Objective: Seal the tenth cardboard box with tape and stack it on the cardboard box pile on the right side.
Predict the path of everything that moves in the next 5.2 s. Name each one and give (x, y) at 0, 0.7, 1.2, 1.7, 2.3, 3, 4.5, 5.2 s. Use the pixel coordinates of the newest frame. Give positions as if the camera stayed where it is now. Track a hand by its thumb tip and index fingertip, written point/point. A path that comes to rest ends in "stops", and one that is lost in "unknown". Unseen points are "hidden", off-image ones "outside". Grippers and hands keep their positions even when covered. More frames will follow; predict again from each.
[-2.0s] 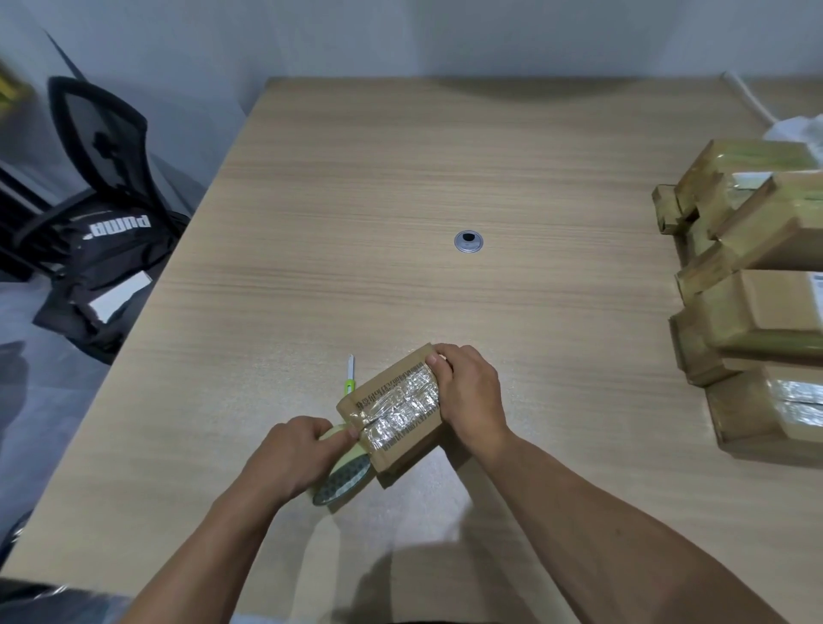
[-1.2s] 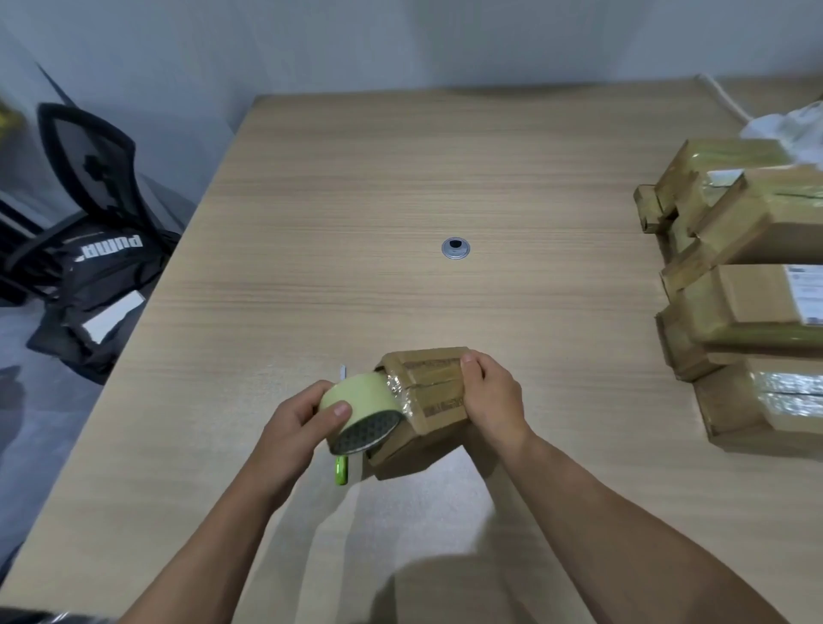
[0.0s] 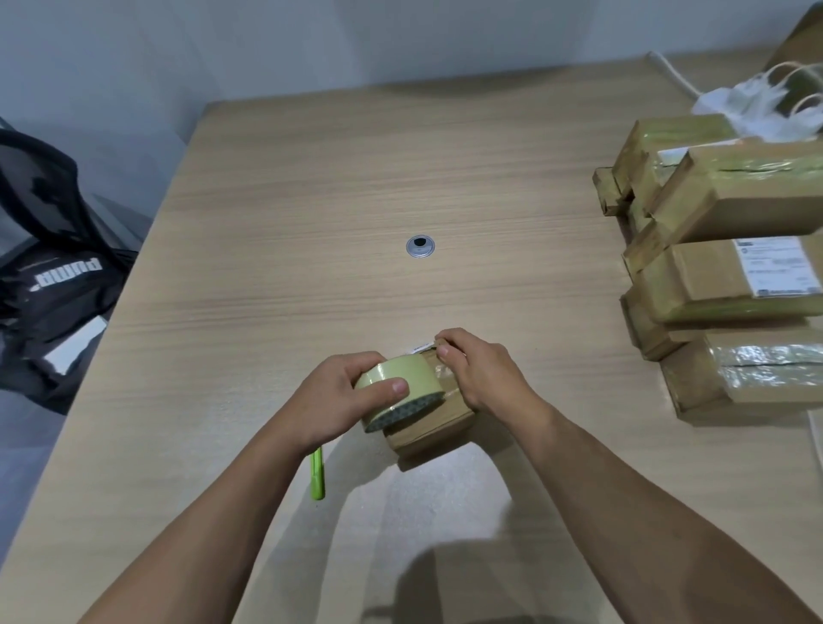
small cardboard box: (435, 413) (421, 425) (425, 419) (408, 412) (414, 409) (398, 466) (375, 433) (375, 425)
roll of packing tape: (401, 392) (403, 395) (383, 414) (331, 446) (352, 439) (394, 425) (312, 433) (305, 429)
left hand: (405, 386)/(397, 396) (401, 394)/(393, 410) (392, 394)/(374, 420) (351, 410)/(302, 435) (375, 413)/(352, 431) (386, 406)/(364, 428) (324, 407)/(290, 423) (301, 418)/(278, 436)
right hand: (444, 344)/(435, 346) (443, 339)/(433, 360) (435, 343)/(433, 355) (432, 344)/(430, 358) (443, 346)/(435, 362) (439, 367)/(422, 371) (413, 378)/(417, 405) (407, 366)/(415, 390)

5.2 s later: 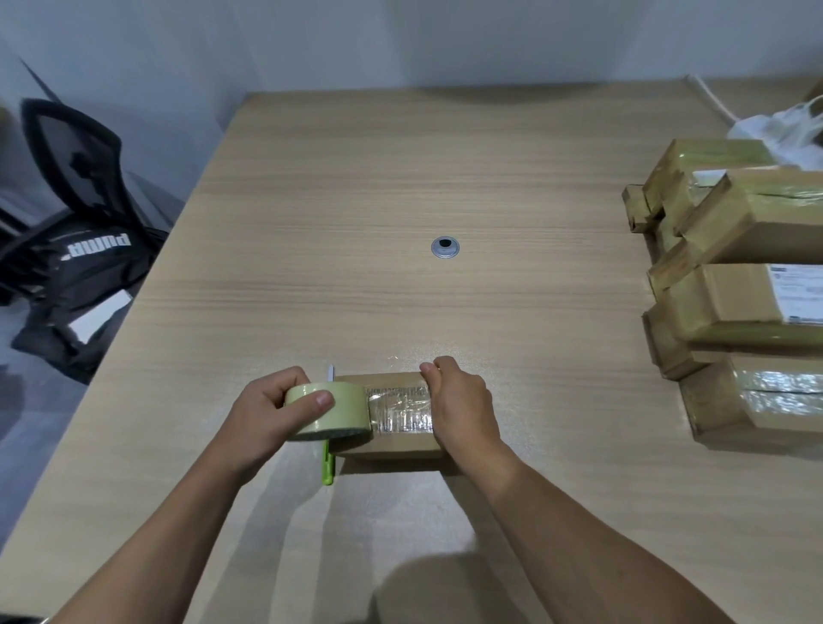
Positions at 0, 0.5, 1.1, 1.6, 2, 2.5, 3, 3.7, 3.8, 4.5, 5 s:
small cardboard box: (392, 416) (381, 414) (376, 415) (381, 415) (424, 405) (451, 418) (457, 408) (482, 395) (482, 395) (473, 396) (471, 399)
roll of packing tape: (329, 410) (332, 401) (311, 404) (312, 419) (361, 392) (391, 414) (398, 419) (420, 395) (414, 394) (401, 402) (401, 402)
green utility knife: (329, 457) (329, 457) (329, 457) (329, 457) (329, 457) (329, 457) (329, 457) (329, 457) (329, 457) (329, 409) (369, 362)
left hand: (327, 399)/(302, 415) (332, 383)/(304, 403) (329, 385)/(280, 397) (339, 404)/(296, 417) (355, 367)/(351, 387) (392, 401)/(377, 415) (400, 404)/(382, 421) (417, 364)/(416, 377) (404, 363)/(407, 371) (331, 434)/(322, 428) (352, 362)/(341, 356)
right hand: (428, 361)/(434, 386) (393, 371)/(391, 378) (396, 372)/(395, 376) (406, 373)/(402, 375) (464, 361)/(450, 369) (414, 374)/(444, 365) (435, 360)/(459, 368) (484, 341)/(494, 358) (481, 341)/(491, 357) (467, 343)/(479, 354) (465, 343)/(476, 354)

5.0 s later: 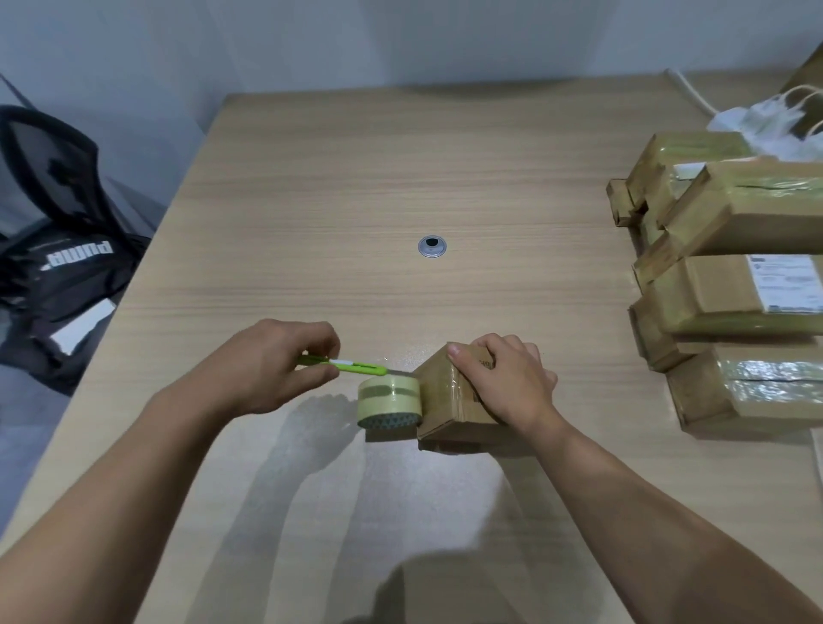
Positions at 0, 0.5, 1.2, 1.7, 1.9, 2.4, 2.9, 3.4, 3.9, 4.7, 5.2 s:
small cardboard box: (460, 399) (465, 397) (462, 399) (457, 400) (459, 399) (462, 397) (450, 421) (468, 403) stops
roll of packing tape: (388, 403) (388, 403) (388, 403) (388, 403) (393, 408) (388, 431) (349, 437) (295, 433) (246, 424) stops
green utility knife: (352, 367) (387, 365) (333, 372) (343, 450) (340, 463) stops
left hand: (338, 366)/(327, 360) (368, 357)/(365, 347) (316, 383)/(308, 375) (338, 410)/(333, 416) (396, 369)/(398, 353) (398, 387)/(397, 394) (342, 388)/(349, 397) (285, 382)/(291, 385) (229, 407)/(238, 396) (231, 446)/(230, 455) (219, 447)/(225, 453)
right hand: (453, 343)/(465, 354) (457, 342)/(468, 353) (449, 345)/(463, 355) (446, 346)/(461, 355) (445, 347)/(460, 356) (453, 342)/(466, 351) (412, 367)/(443, 362) (296, 386)/(299, 389) (248, 374)/(239, 383) (272, 349)/(257, 359) (259, 368)/(267, 366)

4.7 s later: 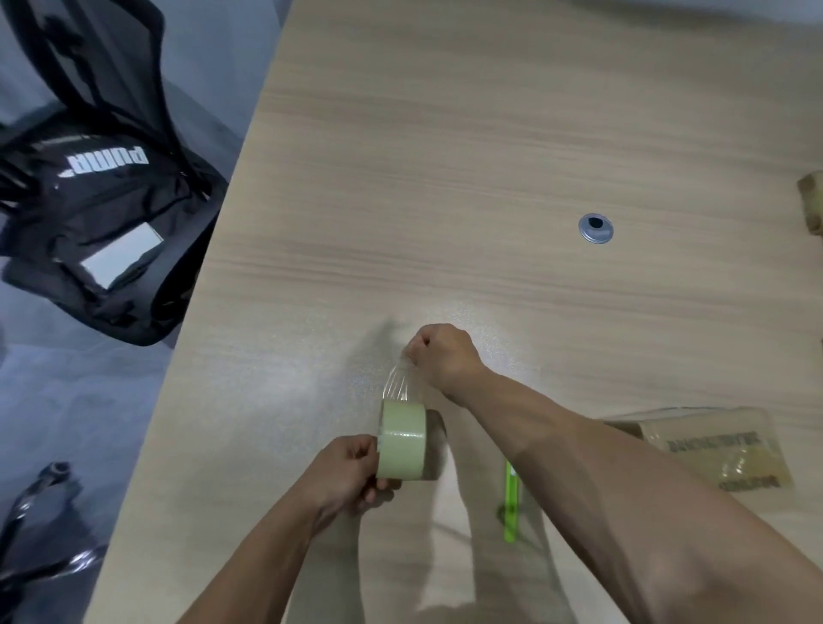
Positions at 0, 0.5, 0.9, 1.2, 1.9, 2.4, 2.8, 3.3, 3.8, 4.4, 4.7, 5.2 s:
small cardboard box: (710, 453) (710, 453) (710, 453) (710, 453) (710, 453) (710, 453) (710, 453) (711, 466) (694, 460) (682, 454) stops
roll of packing tape: (403, 440) (395, 436) (394, 438) (393, 436) (391, 409) stops
left hand: (385, 463)/(389, 476) (371, 463)/(381, 473) (367, 468)/(374, 477) (369, 463)/(372, 482) (363, 406)/(374, 417) (516, 429)/(521, 432) (651, 415)/(610, 394) (738, 466)/(668, 399) (697, 451)/(649, 393) (690, 434)/(614, 399) (688, 432)/(649, 418) (650, 425)/(664, 430)
right hand: (420, 345)/(409, 358) (395, 362)/(410, 362) (395, 358)/(415, 345) (406, 356)/(406, 356) (456, 394)/(447, 391) (579, 416)/(560, 412) (750, 400)/(707, 367) (731, 462)/(741, 396) (730, 455)/(753, 388) (735, 438)/(759, 386) (734, 432)/(742, 399) (758, 426)/(737, 401)

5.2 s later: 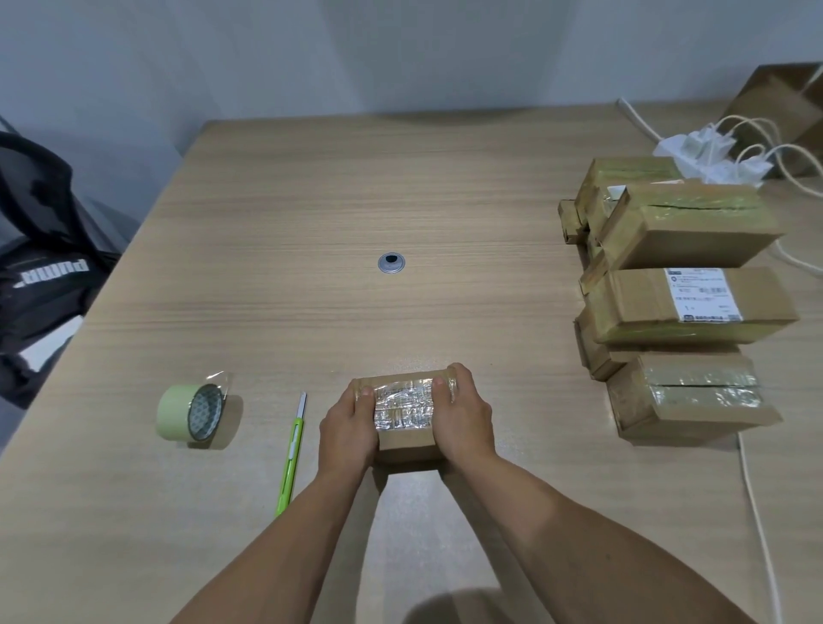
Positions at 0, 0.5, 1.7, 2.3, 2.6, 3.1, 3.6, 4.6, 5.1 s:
left hand: (362, 387)/(380, 391) (395, 390)/(386, 391) (385, 395)/(384, 386) (364, 399)/(378, 394) (363, 400)/(378, 392) (342, 405)/(364, 401) (345, 402)/(344, 383) (374, 387)/(377, 372) (371, 391)/(381, 377)
right hand: (442, 375)/(448, 364) (415, 381)/(442, 378) (423, 386)/(441, 378) (445, 378)/(454, 367) (450, 378)/(456, 367) (464, 371)/(445, 377) (440, 360)/(424, 368) (413, 373)/(422, 362) (427, 372)/(434, 354)

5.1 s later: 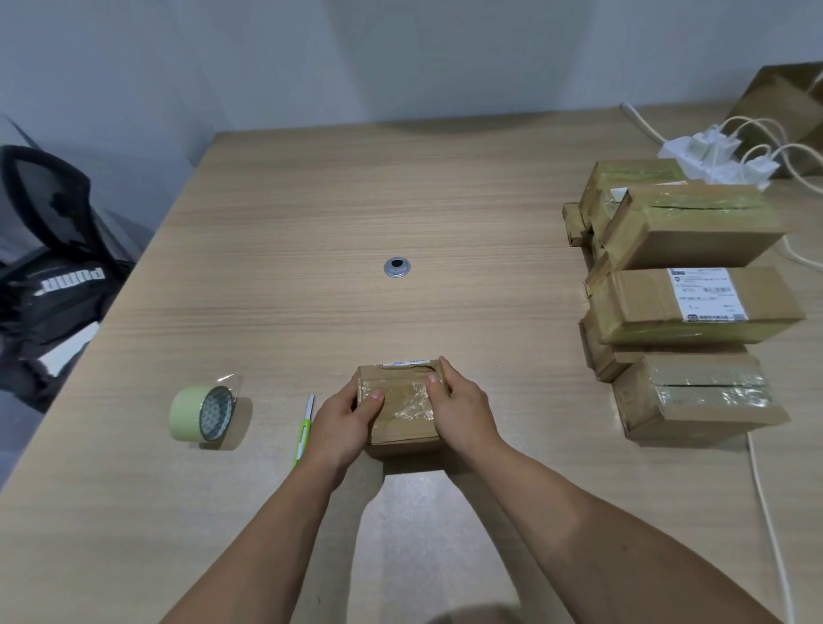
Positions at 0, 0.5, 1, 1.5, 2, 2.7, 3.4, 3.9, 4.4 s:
left hand: (377, 392)/(386, 379) (370, 367)/(388, 380) (385, 379)/(386, 375) (369, 386)/(381, 374) (359, 384)/(374, 373) (351, 398)/(342, 382) (379, 391)/(372, 398) (366, 396)/(377, 406) (379, 390)/(376, 404)
right hand: (431, 374)/(438, 356) (419, 372)/(423, 375) (416, 374)/(419, 373) (432, 374)/(421, 381) (443, 372)/(420, 380) (445, 376)/(429, 389) (393, 388)/(434, 377) (419, 386)/(432, 382) (405, 381)/(439, 380)

